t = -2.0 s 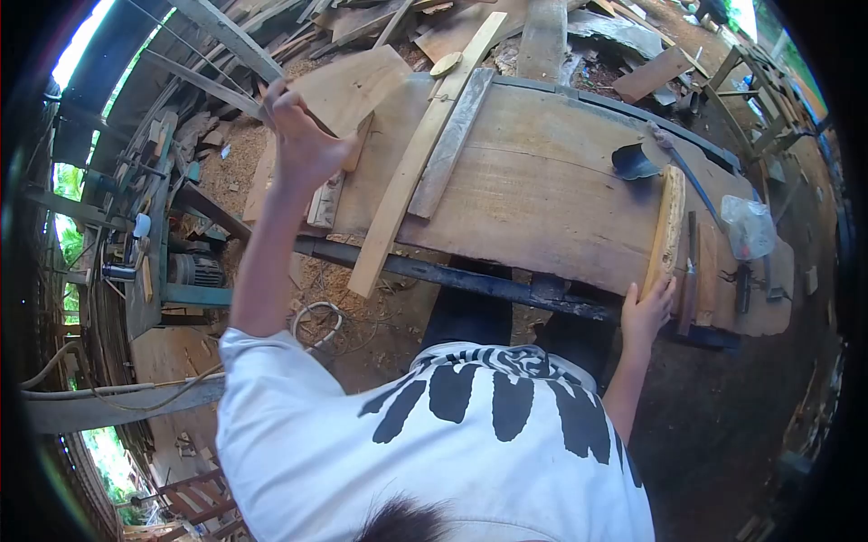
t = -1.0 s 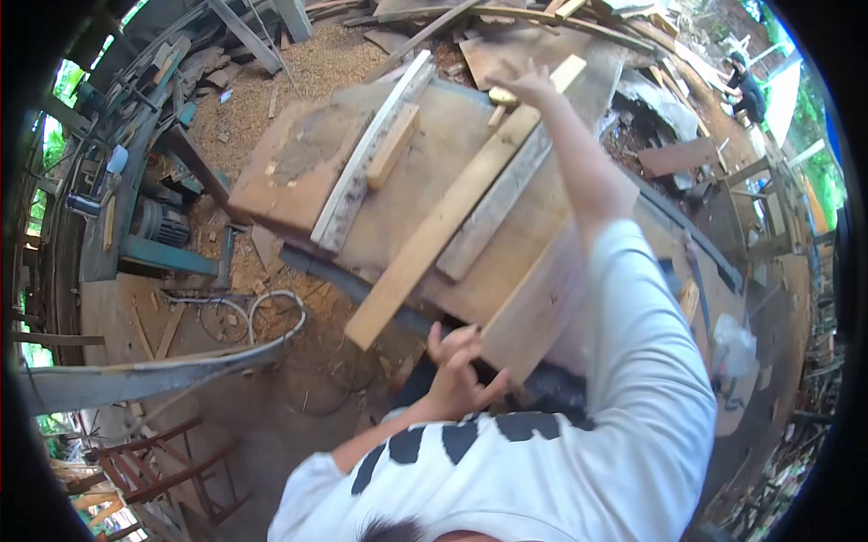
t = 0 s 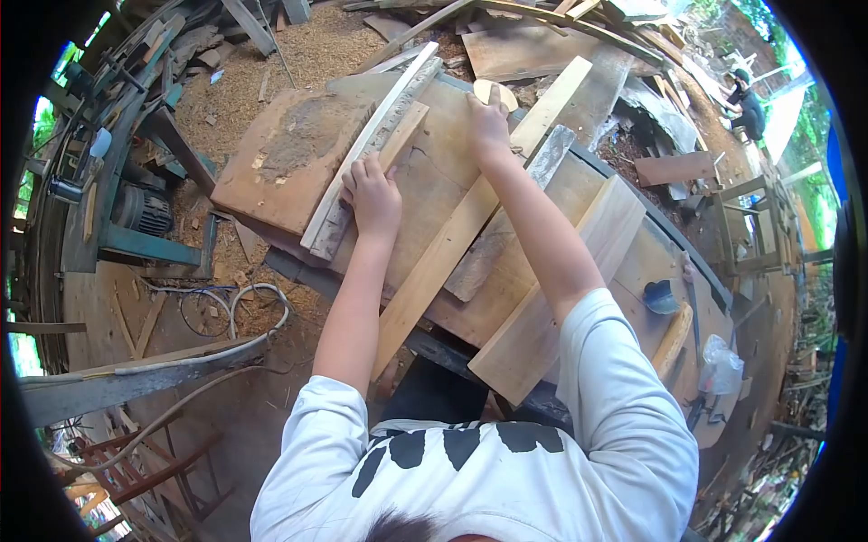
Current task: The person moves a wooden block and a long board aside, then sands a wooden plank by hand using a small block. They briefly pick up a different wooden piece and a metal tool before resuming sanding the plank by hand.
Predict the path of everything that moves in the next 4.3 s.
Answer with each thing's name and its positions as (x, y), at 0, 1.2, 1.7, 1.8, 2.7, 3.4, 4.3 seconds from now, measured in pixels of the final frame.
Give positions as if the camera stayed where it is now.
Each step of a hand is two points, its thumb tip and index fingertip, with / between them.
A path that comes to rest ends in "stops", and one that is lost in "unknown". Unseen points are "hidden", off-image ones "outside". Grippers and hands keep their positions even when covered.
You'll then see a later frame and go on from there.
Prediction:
wide wooden plank: (549, 301) (584, 303) (594, 332) stops
small wooden sanding block: (400, 140) (560, 367) (567, 366) (554, 381) (571, 370) (565, 344) hidden
round wooden paddle with handle: (495, 96) (435, 166) stops
left hand: (394, 171)/(375, 155) (519, 414)/(518, 379) (562, 404)/(582, 381) (573, 389)/(590, 366) (557, 418)/(574, 382) (556, 405)/(566, 368) (637, 221)/(636, 186)
right hand: (472, 116)/(468, 94) (533, 408)/(578, 377) (523, 420)/(575, 393) (522, 422)/(576, 395) (549, 438)/(572, 416) (539, 414)/(565, 378) (595, 224)/(612, 200)

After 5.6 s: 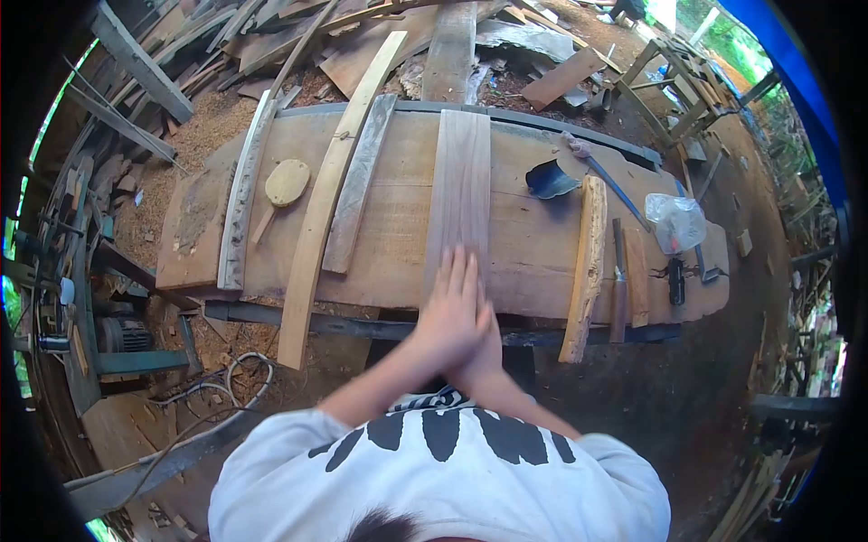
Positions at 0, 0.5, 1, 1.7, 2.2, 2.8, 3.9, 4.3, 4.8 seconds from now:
small wooden sanding block: (464, 257) (458, 263) (453, 269) hidden hidden (472, 263) (459, 233) (452, 239) (443, 247)
left hand: (485, 304)/(468, 257) (474, 114)/(462, 89) (468, 322)/(451, 275) (481, 185)/(467, 150) (479, 176)/(473, 138) (486, 318)/(480, 267) (476, 281)/(466, 242) (478, 106)/(465, 82) (453, 295)/(443, 247)
right hand: (439, 334)/(448, 289) (447, 134)/(451, 106) (419, 370)/(412, 330) (443, 232)/(436, 197) (445, 210)/(443, 181) (435, 344)/(444, 304) (433, 311)/(438, 264) (441, 127)/(446, 98) (413, 333)/(423, 274)

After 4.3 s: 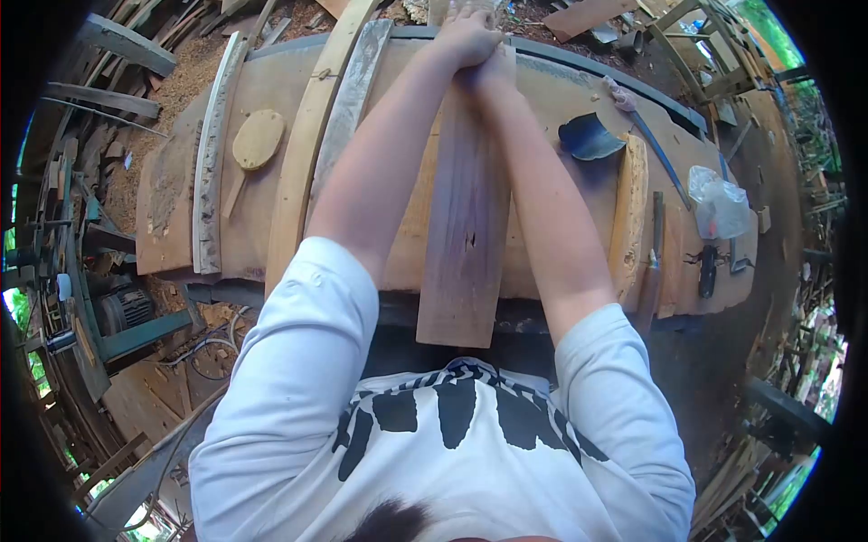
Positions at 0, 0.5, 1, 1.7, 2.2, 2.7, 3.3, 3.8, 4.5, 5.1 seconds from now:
small wooden sanding block: (463, 217) (451, 227) (466, 132) (480, 36) hidden hidden (478, 224) (490, 19) (501, 47) (475, 218)
left hand: (501, 34)/(483, 5) (462, 292)/(452, 230) (488, 65)/(488, 33) (490, 52)/(478, 33) (476, 280)/(467, 223) (505, 61)/(497, 17) (498, 290)/(493, 233) (520, 49)/(516, 15) (517, 73)/(513, 33) (486, 287)/(492, 223)
right hand: (451, 59)/(457, 23) (412, 334)/(424, 264) (435, 112)/(444, 84) (444, 98)/(441, 53) (416, 327)/(422, 268) (455, 86)/(455, 57) (441, 356)/(435, 306) (466, 71)/(460, 39) (466, 104)/(470, 70) (432, 317)/(440, 259)

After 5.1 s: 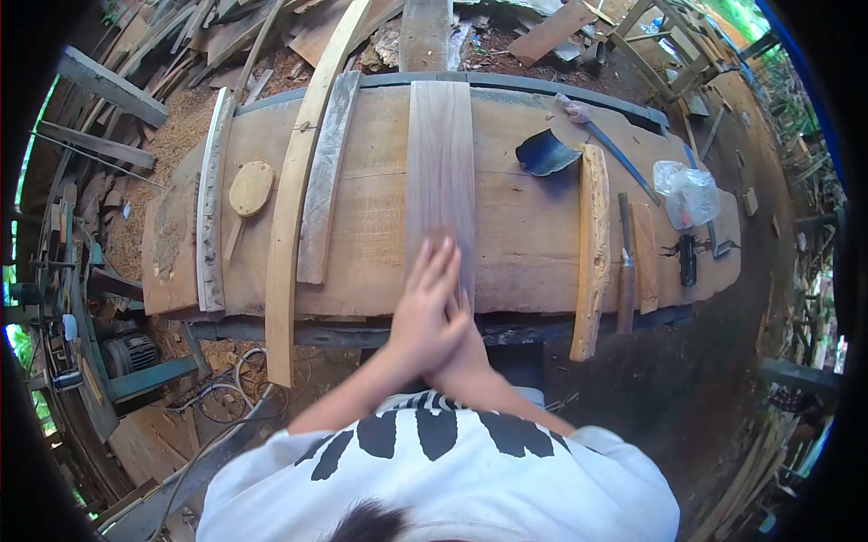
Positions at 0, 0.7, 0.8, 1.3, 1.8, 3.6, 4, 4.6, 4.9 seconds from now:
small wooden sanding block: (441, 241) (444, 112) (447, 191) (442, 60) (446, 228) hidden (452, 276) (449, 281) (448, 285)
left hand: (458, 300)/(455, 243) (460, 152)/(459, 110) (461, 247)/(457, 191) (458, 79)/(454, 52) (466, 300)/(464, 247) unknown
right hand: (414, 334)/(415, 280) (421, 190)/(417, 154) (412, 283)/(419, 233) (413, 106)/(419, 76) (423, 321)/(423, 274) unknown

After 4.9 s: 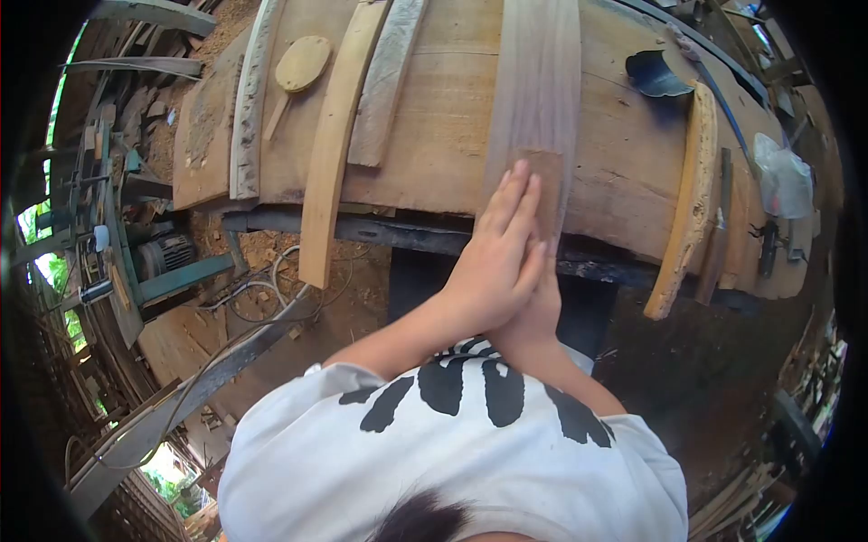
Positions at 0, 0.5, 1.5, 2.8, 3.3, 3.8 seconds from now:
small wooden sanding block: (541, 187) (548, 82) outside hidden hidden (540, 139)
left hand: (540, 235)/(533, 169) outside outside (585, 136)/(570, 70) outside (564, 211)/(555, 141)
right hand: (480, 270)/(499, 216) (513, 2)/outside (510, 2)/outside (514, 187)/(518, 136) (499, 20)/outside (481, 241)/(500, 176)

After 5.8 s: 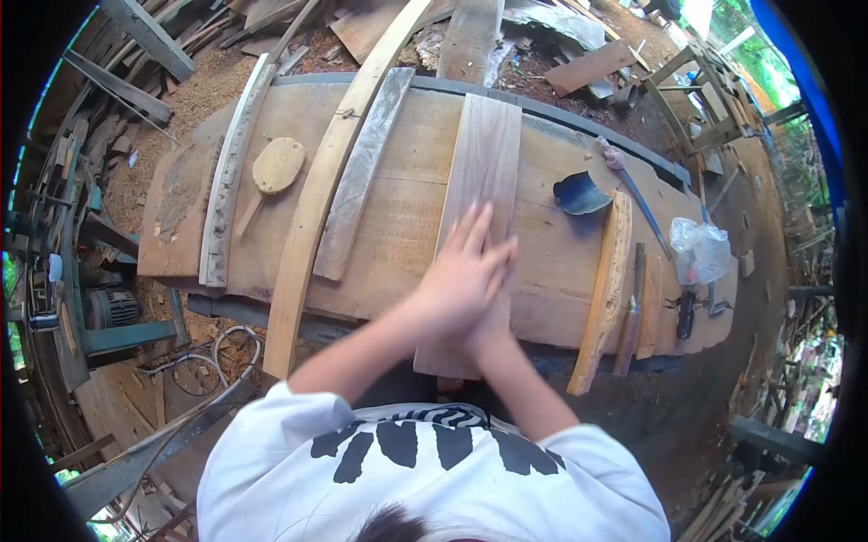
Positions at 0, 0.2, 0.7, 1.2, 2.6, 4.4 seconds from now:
small wooden sanding block: hidden (506, 95) (477, 273) hidden (485, 282) (489, 251)
left hand: (498, 270)/(513, 238) (513, 116)/(520, 90) (491, 332)/(491, 285) (514, 88)/(511, 68) (492, 343)/(502, 305) (492, 304)/(493, 256)
right hand: (466, 284)/(474, 238) (463, 131)/(475, 95) (436, 337)/(445, 298) (478, 96)/(479, 74) (444, 356)/(449, 311) (445, 313)/(457, 269)

